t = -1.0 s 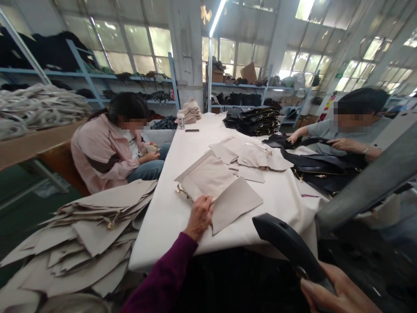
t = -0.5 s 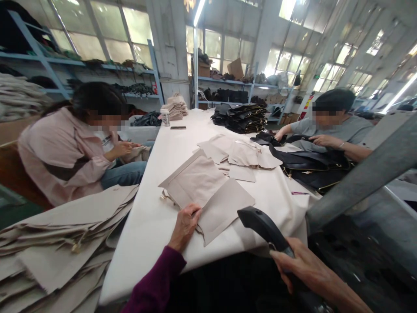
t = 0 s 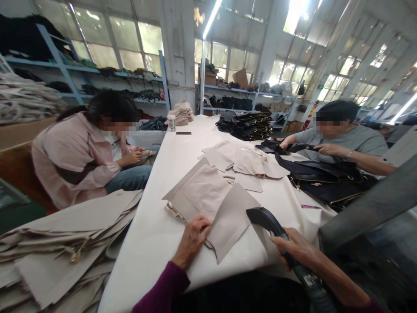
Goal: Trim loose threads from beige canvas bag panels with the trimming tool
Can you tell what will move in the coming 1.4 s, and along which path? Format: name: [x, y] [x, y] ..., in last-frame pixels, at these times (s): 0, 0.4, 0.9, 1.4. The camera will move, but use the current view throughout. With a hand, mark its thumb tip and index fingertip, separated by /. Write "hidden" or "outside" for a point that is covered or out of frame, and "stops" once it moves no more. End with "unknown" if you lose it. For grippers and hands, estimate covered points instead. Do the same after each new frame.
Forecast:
black handheld thread trimmer: [277, 233] [285, 218] [296, 230] [311, 237]
left hand: [212, 226]/[215, 231] [212, 228]/[215, 234] [222, 216]/[221, 210] [236, 224]/[246, 213]
right hand: [270, 236]/[278, 247] [276, 218]/[283, 232] [293, 241]/[302, 260] [311, 261]/[324, 280]

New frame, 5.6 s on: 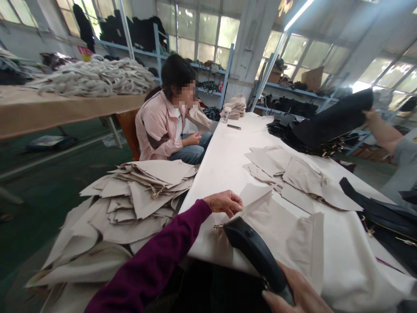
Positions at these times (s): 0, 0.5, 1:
beige canvas bag panel with zipper: [283, 235] [288, 237] [288, 253]
left hand: [243, 212]/[240, 210] [253, 223]/[254, 218] [253, 241]/[262, 222]

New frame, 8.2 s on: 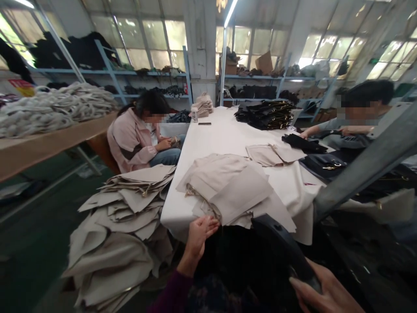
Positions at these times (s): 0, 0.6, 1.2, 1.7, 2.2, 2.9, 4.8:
black handheld thread trimmer: [287, 250] [242, 246] [269, 223] [278, 214] [287, 206] [286, 181] hidden
beige canvas bag panel with zipper: [228, 185] [226, 184] [224, 177] [228, 178] [228, 178] [228, 178] [219, 188]
left hand: [212, 216]/[214, 218] [214, 215]/[220, 218] [216, 210]/[221, 208] [218, 197]/[228, 189] [234, 197]/[232, 200] [231, 201]/[231, 198] unknown
right hand: [288, 274]/[300, 294] [245, 278]/[246, 273] [271, 248]/[272, 251] unknown

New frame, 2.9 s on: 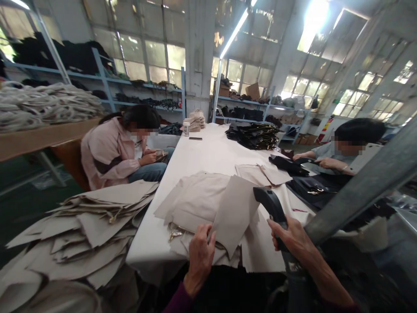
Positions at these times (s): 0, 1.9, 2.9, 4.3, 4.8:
black handheld thread trimmer: [276, 213] hidden [215, 240] [172, 261] hidden
beige canvas bag panel with zipper: [215, 205] [204, 220] [198, 221] [224, 202] [240, 237]
right hand: [267, 219]/[273, 229] [252, 226]/[243, 228] [245, 213]/[238, 213] [199, 205]/[198, 203] [232, 184]/[232, 181]

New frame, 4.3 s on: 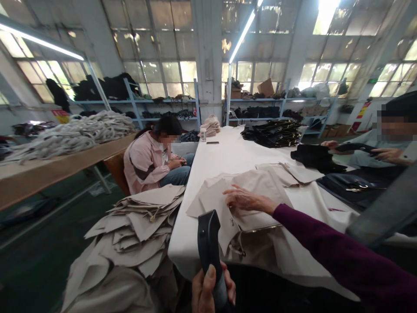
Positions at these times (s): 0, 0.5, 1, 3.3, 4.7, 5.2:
black handheld thread trimmer: [210, 254] hidden hidden [233, 227] [242, 232] [224, 239]
beige canvas bag panel with zipper: [251, 202] [272, 237] [279, 248] [267, 230] [269, 216] [272, 198]
right hand: [227, 204]/[226, 203] [258, 182]/[257, 180] [271, 214]/[269, 214] [257, 206]/[253, 203] [274, 192]/[269, 191] [284, 178]/[276, 176]

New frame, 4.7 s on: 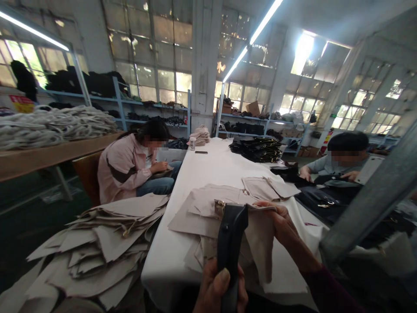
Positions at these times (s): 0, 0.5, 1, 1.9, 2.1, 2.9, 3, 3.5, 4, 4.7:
black handheld thread trimmer: [229, 247] [210, 255] [193, 262] [220, 260] [215, 260] [227, 260] [224, 253] [224, 248] [225, 244] [226, 251]
beige canvas bag panel with zipper: [255, 230] [258, 212] [255, 207] hidden hidden [260, 235] [262, 234] [257, 232] [259, 235] [265, 234]
right hand: [260, 206]/[255, 205] [269, 193]/[262, 190] [249, 222]/[239, 209] unknown

